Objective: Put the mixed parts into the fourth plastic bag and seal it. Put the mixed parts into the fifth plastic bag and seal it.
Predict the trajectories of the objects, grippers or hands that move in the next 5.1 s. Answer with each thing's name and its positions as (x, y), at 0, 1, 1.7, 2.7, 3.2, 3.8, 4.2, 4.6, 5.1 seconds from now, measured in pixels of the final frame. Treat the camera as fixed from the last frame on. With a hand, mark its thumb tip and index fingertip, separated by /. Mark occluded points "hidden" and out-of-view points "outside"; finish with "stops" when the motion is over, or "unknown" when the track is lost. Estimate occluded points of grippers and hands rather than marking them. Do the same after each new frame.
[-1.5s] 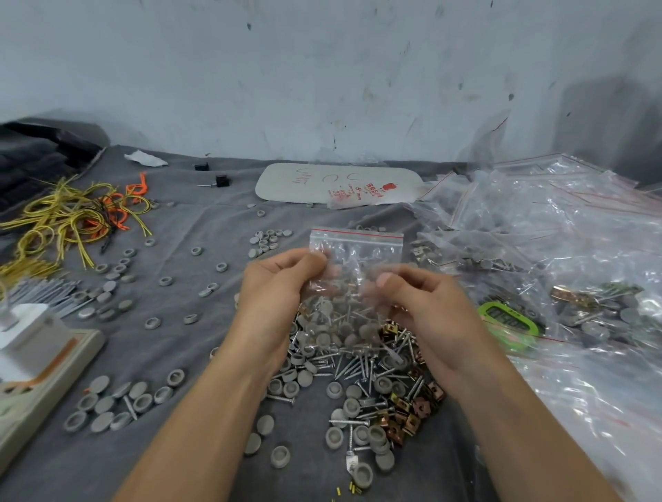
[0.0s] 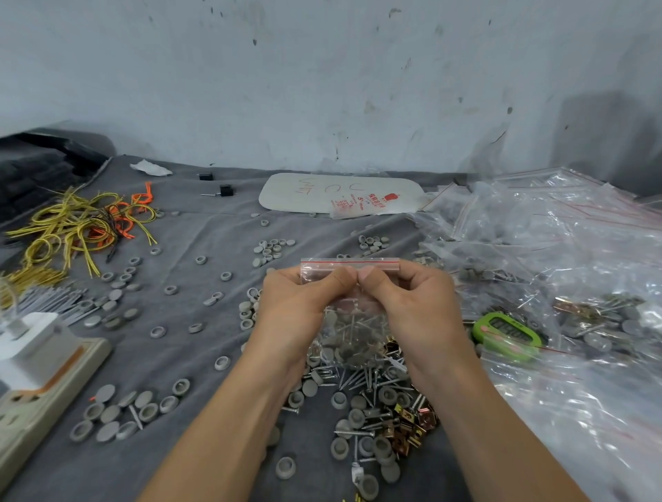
clear zip bag filled with mixed parts: (350, 313) (352, 315) (391, 292) (478, 259) (468, 281) stops
clear zip bag with red seal line: hidden hidden hidden hidden (555, 444) (469, 368) (392, 360) (366, 350) (310, 336)
left hand: (356, 272)/(362, 272) (338, 263)/(353, 273) (361, 265)/(377, 273) (526, 304)/(555, 295) (548, 456)/(560, 428) (437, 356)/(477, 356) (377, 363)/(393, 331) (344, 354)/(369, 325) (293, 345)/(316, 306)
right hand: (357, 268)/(349, 263) (375, 269)/(361, 274) (371, 328)/(361, 318) (513, 300)/(510, 260) (571, 434)/(543, 377) (568, 381)/(572, 324) (552, 373)/(516, 294) (395, 346)/(387, 341) (332, 328)/(318, 323)

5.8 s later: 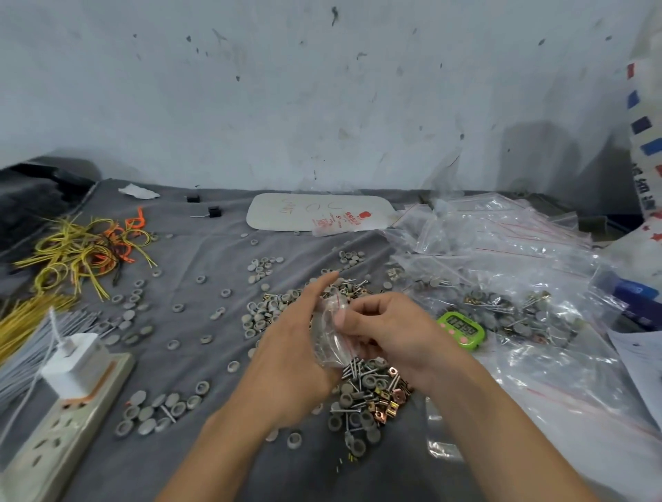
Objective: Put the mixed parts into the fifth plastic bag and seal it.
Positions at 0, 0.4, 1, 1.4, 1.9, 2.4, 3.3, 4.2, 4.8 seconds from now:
clear zip bag with red seal line: (330, 333) (324, 330) (324, 331) (253, 328) (289, 318) (300, 328) (275, 305) (316, 336) (296, 319)
left hand: (354, 359)/(344, 270) (334, 355)/(332, 277) (313, 367)/(324, 322) (319, 373)/(345, 315) (283, 340)/(296, 288) (312, 347)/(306, 300) (266, 310)/(269, 273) (338, 349)/(331, 303) (302, 329)/(300, 289)
right hand: (328, 319)/(336, 332) (314, 337)/(316, 327) (310, 335)/(298, 345) (314, 349)/(302, 346) (347, 341)/(324, 340) (333, 323)/(338, 327) (342, 351)/(328, 346) (315, 331)/(305, 328) (345, 368)/(326, 365)

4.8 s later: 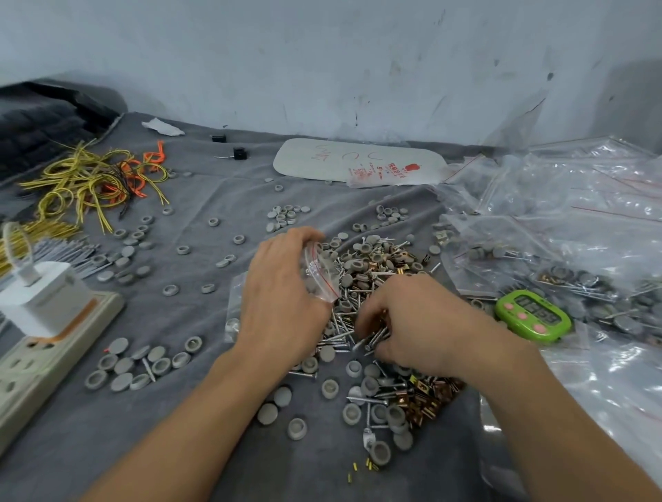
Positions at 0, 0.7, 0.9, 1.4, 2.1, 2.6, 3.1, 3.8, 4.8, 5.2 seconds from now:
clear zip bag with red seal line: (316, 274) (338, 289) (336, 296) (273, 246) (336, 282) (336, 283) (343, 290) (326, 275) (320, 302) (325, 310)
left hand: (322, 288)/(323, 237) (361, 312)/(351, 245) (357, 316)/(361, 256) (316, 233)/(267, 189) (375, 307)/(349, 242) (367, 306)/(347, 251) (369, 323)/(362, 253) (352, 291)/(339, 246) (270, 235)/(299, 225) (239, 262)/(251, 235)
right hand: (373, 344)/(349, 336) (350, 267)/(351, 261) (329, 291)/(322, 300) (362, 323)/(349, 321) (376, 330)/(376, 334) (370, 309)/(367, 313) (346, 282)/(337, 273) (372, 343)/(358, 347) (373, 277)/(374, 283) (392, 297)/(397, 306)

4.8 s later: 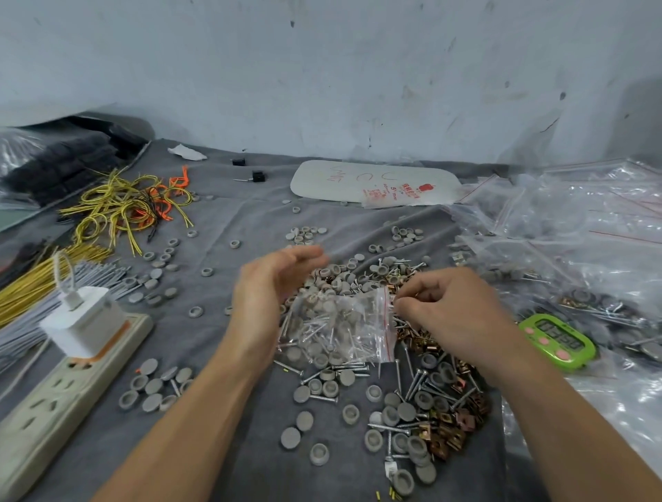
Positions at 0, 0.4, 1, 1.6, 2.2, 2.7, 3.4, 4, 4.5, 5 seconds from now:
clear zip bag with red seal line: (339, 325) (344, 333) (357, 321) (325, 281) (330, 287) (360, 308) (270, 244) (326, 303) (336, 303) (331, 291)
left hand: (292, 261)/(319, 250) (261, 284)/(273, 259) (346, 366)/(372, 263) (352, 302)/(340, 240) (346, 306)/(333, 237) (384, 326)/(373, 264) (289, 246)/(263, 196) (335, 322)/(343, 270) (362, 335)/(351, 254) (351, 309)/(339, 260)
right hand: (392, 301)/(393, 308) (411, 321)/(415, 331) (370, 310)/(350, 312) (388, 324)/(372, 328) (372, 359)/(368, 365) (363, 306)/(353, 297) (378, 314)/(365, 286) (389, 307)/(384, 307) (378, 298)/(373, 289) (375, 263)/(362, 262)

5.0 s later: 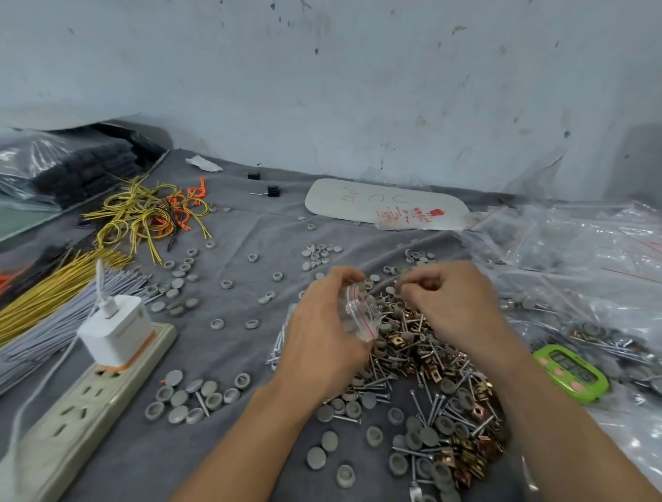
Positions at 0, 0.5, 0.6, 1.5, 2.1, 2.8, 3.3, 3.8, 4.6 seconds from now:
clear zip bag with red seal line: (355, 312) (351, 309) (354, 310) (358, 314) (363, 322) (351, 304) (350, 301) (366, 321) (305, 276)
left hand: (373, 331)/(366, 282) (368, 323)/(360, 279) (369, 328)/(362, 279) (376, 328)/(373, 285) (379, 337)/(379, 284) (378, 320)/(361, 263) (379, 314)/(356, 257) (384, 333)/(379, 289) (338, 278)/(325, 258)
right hand: (397, 287)/(386, 285) (403, 314)/(392, 311) (396, 302)/(388, 296) (422, 327)/(416, 323) (420, 306)/(412, 311) (422, 305)/(412, 298) (379, 328)/(374, 319) (388, 313)/(392, 301) (360, 379)/(352, 371)

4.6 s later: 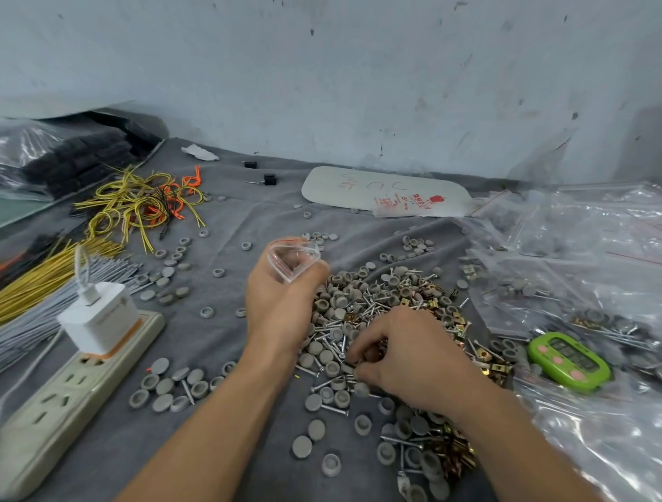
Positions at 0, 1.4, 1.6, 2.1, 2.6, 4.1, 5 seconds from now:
clear zip bag with red seal line: (293, 261) (293, 262) (311, 267) (361, 324) (333, 286) (327, 287) (335, 307)
left hand: (327, 263)/(313, 242) (329, 268)/(318, 252) (341, 276)/(333, 251) (373, 334)/(388, 294) (349, 253)/(365, 235) (347, 299)/(336, 228) (350, 324)/(346, 270)
right hand: (351, 367)/(342, 358) (344, 367)/(332, 363) (340, 369)/(333, 363) (360, 320)/(341, 323) (347, 323)/(344, 267) (427, 302)/(412, 295) (415, 326)/(418, 334)

